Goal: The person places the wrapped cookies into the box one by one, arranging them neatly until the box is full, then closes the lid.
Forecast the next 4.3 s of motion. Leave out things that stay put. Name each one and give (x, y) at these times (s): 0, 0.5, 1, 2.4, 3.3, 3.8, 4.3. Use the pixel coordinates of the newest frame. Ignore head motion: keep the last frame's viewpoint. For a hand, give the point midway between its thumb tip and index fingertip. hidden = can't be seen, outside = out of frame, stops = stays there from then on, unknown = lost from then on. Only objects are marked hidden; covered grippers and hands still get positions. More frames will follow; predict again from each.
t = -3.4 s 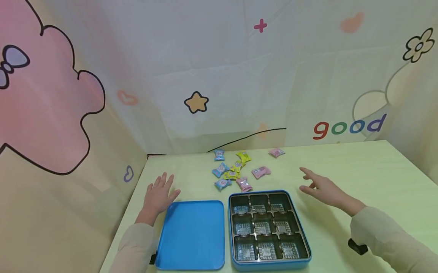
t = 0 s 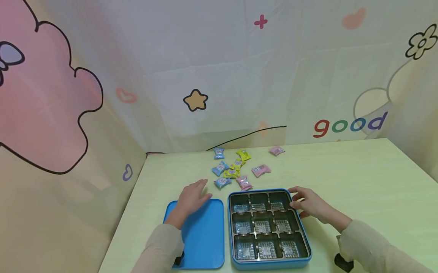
left hand: (213, 184) (217, 184) (221, 183) (225, 180) stops

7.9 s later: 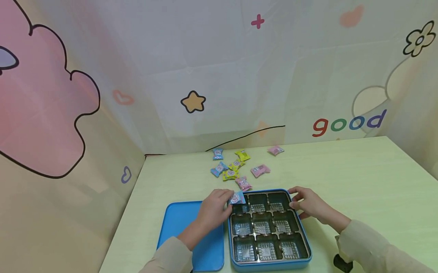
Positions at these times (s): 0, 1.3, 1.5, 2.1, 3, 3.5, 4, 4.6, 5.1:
blue wrapped cookie: (237, 199) (240, 203) (241, 204) (240, 208) stops
left hand: (235, 194) (237, 196) (238, 196) (240, 197) (236, 201) (236, 200) (235, 196) (229, 190) (227, 187)

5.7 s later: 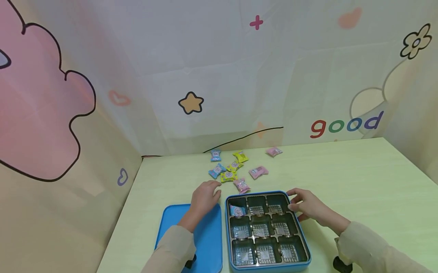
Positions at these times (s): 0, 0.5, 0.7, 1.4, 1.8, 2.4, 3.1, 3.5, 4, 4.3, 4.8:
left hand: (223, 184) (220, 180) (220, 178) (218, 176) stops

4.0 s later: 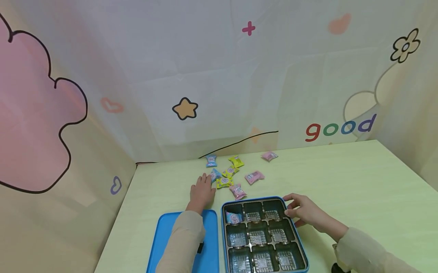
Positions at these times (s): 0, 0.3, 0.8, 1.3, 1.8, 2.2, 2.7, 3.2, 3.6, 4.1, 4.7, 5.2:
blue wrapped cookie: (215, 176) (215, 176) (215, 176) (215, 175) (214, 175) (215, 176) (216, 179) (215, 182) (214, 184) (214, 188) stops
left hand: (216, 178) (216, 178) (216, 178) (216, 178) (217, 178) (216, 176) (215, 179) (214, 183) (214, 185) stops

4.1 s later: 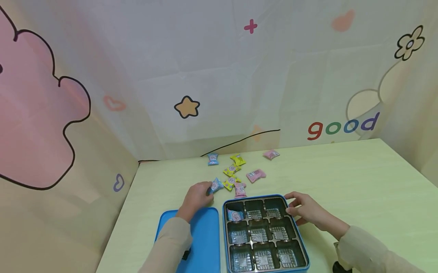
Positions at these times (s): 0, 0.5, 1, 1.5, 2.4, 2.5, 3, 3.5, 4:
blue wrapped cookie: (216, 186) (214, 186) (216, 186) (219, 187) (227, 191) (228, 192) (234, 193) (240, 198) (246, 202)
left hand: (215, 185) (213, 186) (215, 185) (218, 185) (225, 189) (226, 190) (231, 193) (236, 196) (243, 199)

